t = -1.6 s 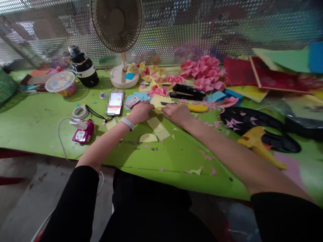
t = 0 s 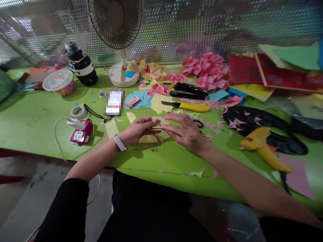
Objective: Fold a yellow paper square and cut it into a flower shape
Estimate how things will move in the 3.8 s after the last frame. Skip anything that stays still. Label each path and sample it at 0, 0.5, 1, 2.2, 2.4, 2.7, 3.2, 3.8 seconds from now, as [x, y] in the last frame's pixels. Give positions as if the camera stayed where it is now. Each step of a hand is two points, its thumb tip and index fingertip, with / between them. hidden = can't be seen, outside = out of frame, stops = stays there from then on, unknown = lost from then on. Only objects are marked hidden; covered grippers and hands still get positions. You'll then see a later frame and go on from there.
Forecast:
left hand: [158, 122]/[159, 124] [164, 129]/[165, 125] [164, 127]/[165, 126] [163, 127]/[159, 114] [162, 126]/[159, 114] [163, 127]/[158, 115] [161, 123]/[155, 113] [158, 123]/[155, 111]
right hand: [165, 130]/[159, 127] [165, 126]/[167, 125] [167, 125]/[166, 126] [164, 125]/[167, 126] [163, 126]/[170, 130] [163, 126]/[170, 132] [167, 129]/[168, 133] [167, 123]/[173, 130]

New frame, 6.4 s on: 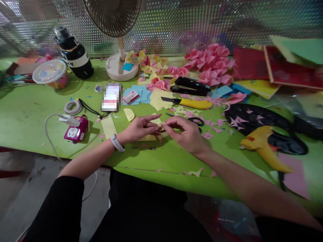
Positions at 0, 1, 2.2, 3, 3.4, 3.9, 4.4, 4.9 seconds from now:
yellow paper square: [161, 126] [165, 127] [161, 128] [149, 107] [150, 108] [150, 109] [153, 113] [154, 113]
black-handled scissors: [192, 120] [192, 120] [192, 120] [187, 123] [189, 125] [174, 122] [168, 127] [169, 127]
left hand: [162, 131]/[161, 114] [166, 131]/[165, 135] [166, 131]/[162, 136] [150, 108]/[147, 113] [151, 109]/[148, 114] [153, 111]/[149, 115] [155, 114]/[151, 118] [156, 115]/[152, 119]
right hand: [163, 128]/[164, 129] [165, 124]/[170, 128] [161, 127]/[168, 134] [195, 132]/[195, 127] [197, 131]/[201, 129] [172, 130]/[177, 127] [166, 135]/[167, 134] [164, 136]/[167, 133]

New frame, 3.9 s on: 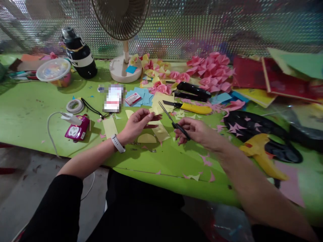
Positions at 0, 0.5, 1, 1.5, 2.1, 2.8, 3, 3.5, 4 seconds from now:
yellow paper square: [153, 112] [155, 115] [156, 116] [156, 115] [155, 115] [157, 117] [157, 117] [156, 116] [156, 119]
black-handled scissors: [176, 125] [169, 130] [170, 129] [169, 130] [170, 129] [171, 129] [171, 128] [172, 128] [180, 121]
right hand: [174, 133]/[178, 130] [167, 138]/[168, 137] [166, 139]/[168, 136] [164, 137]/[171, 137] [165, 136]/[171, 138] [167, 135]/[173, 138] [167, 135]/[173, 138] [169, 134]/[175, 137] [177, 128]/[186, 128]

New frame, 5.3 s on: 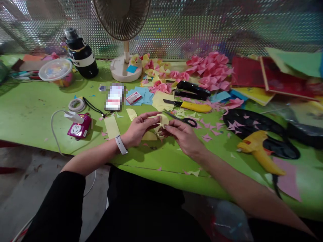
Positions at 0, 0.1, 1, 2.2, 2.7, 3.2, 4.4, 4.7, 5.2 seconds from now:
yellow paper square: [163, 121] [166, 119] [155, 137] [163, 131] [166, 125] stops
yellow paper semicircle: [149, 137] [149, 137] [148, 136] [156, 126] [159, 123] [163, 127] stops
left hand: [159, 117]/[160, 113] [160, 122]/[159, 114] [145, 133]/[146, 134] [164, 127]/[165, 124] [162, 125]/[160, 120] [164, 126]/[162, 123] [166, 132]/[161, 132] [166, 132]/[161, 132] [164, 130]/[159, 130]
right hand: [164, 127]/[163, 129] [167, 126]/[166, 129] [159, 141]/[163, 143] [166, 137]/[171, 139] [169, 128]/[168, 120] [168, 127]/[166, 119] [167, 130]/[164, 121] [166, 130]/[163, 122] [168, 128]/[165, 123]

